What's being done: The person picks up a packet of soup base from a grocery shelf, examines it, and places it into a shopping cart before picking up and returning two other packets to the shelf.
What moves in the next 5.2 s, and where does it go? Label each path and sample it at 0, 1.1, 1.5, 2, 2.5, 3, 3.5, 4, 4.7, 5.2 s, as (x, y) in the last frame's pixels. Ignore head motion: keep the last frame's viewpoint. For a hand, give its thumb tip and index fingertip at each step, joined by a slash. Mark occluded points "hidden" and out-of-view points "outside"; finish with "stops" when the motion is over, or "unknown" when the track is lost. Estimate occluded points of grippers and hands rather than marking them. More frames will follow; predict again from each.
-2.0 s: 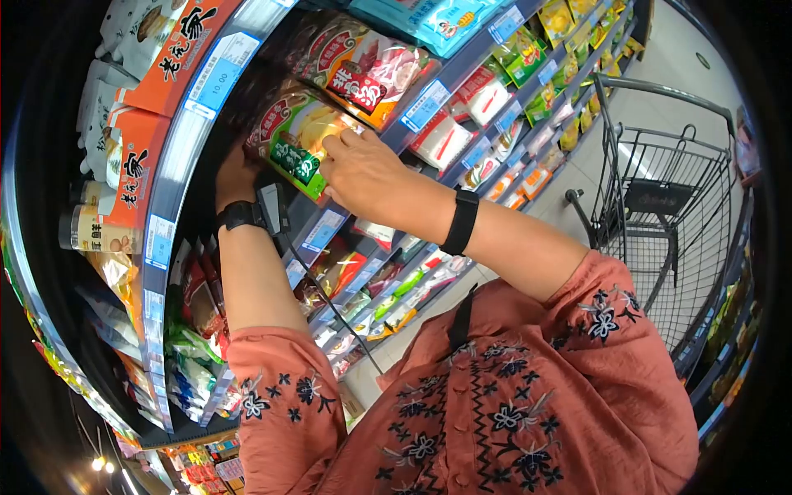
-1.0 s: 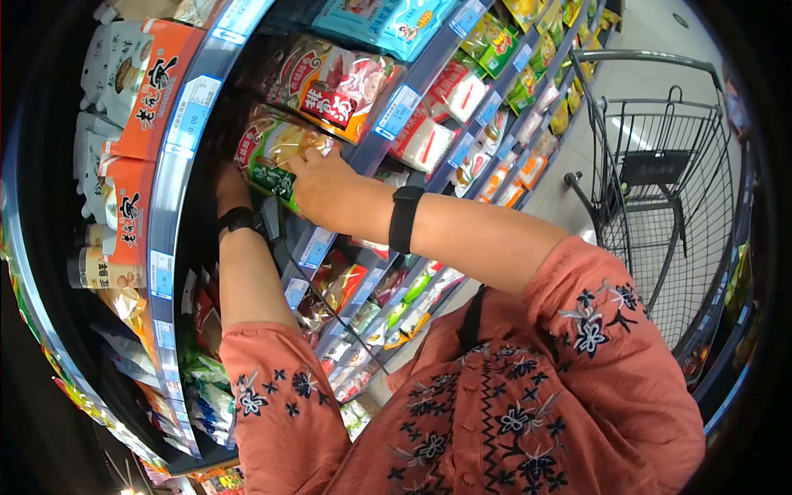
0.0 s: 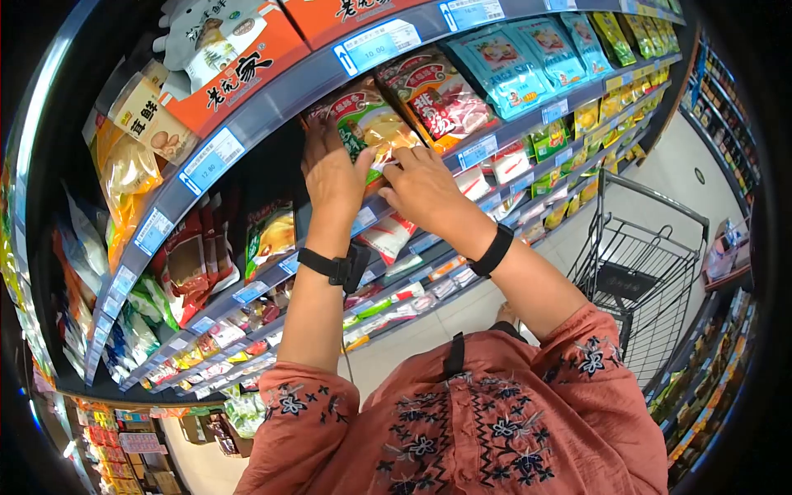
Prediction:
green and gold chicken soup base packet: (270, 236) (270, 236) (257, 239) (257, 239) (264, 250) (333, 249) (358, 253) (324, 252) (330, 251) (335, 251)
left hand: (367, 150)/(328, 115) (281, 268)/(256, 247) (258, 266)/(254, 253) (270, 266)/(256, 259) (232, 269)/(228, 264) (293, 318)/(281, 306) (349, 297)/(352, 280) (320, 292)/(318, 276) (330, 291)/(325, 271) (341, 298)/(329, 274)
right hand: (386, 192)/(391, 175) (365, 255)/(354, 243) (330, 286)/(326, 277) (336, 271)/(330, 271) (310, 240)/(298, 256) (341, 257)/(329, 241) (370, 258)/(359, 242) (359, 294)/(348, 277) (370, 294)/(356, 267) (376, 290)/(364, 277)

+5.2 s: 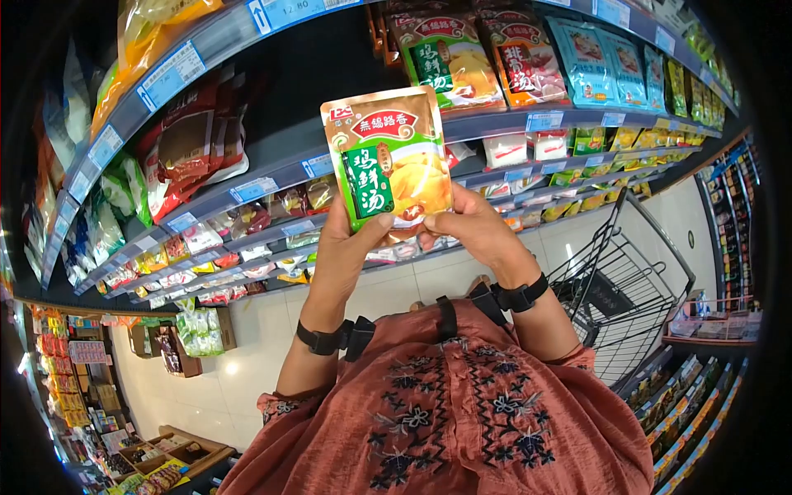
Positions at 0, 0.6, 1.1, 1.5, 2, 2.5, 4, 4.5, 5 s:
green and gold chicken soup base packet: (389, 162) (389, 161) (386, 177) (393, 180) (402, 173) (414, 152) (467, 78) (465, 72) (461, 63)
left hand: (388, 216)/(374, 185) (389, 217)/(374, 182) (379, 211)/(382, 197) (389, 210)/(391, 198) (397, 209)/(392, 188) (405, 194)/(402, 174) (460, 94)/(428, 83) (459, 90)/(408, 78) (462, 95)/(422, 50)
right hand: (429, 218)/(413, 200) (429, 222)/(413, 198) (429, 225)/(414, 207) (441, 216)/(420, 207) (445, 217)/(425, 204) (455, 221)/(439, 205) (511, 124)/(512, 131) (507, 108)/(517, 109) (504, 96)/(513, 90)

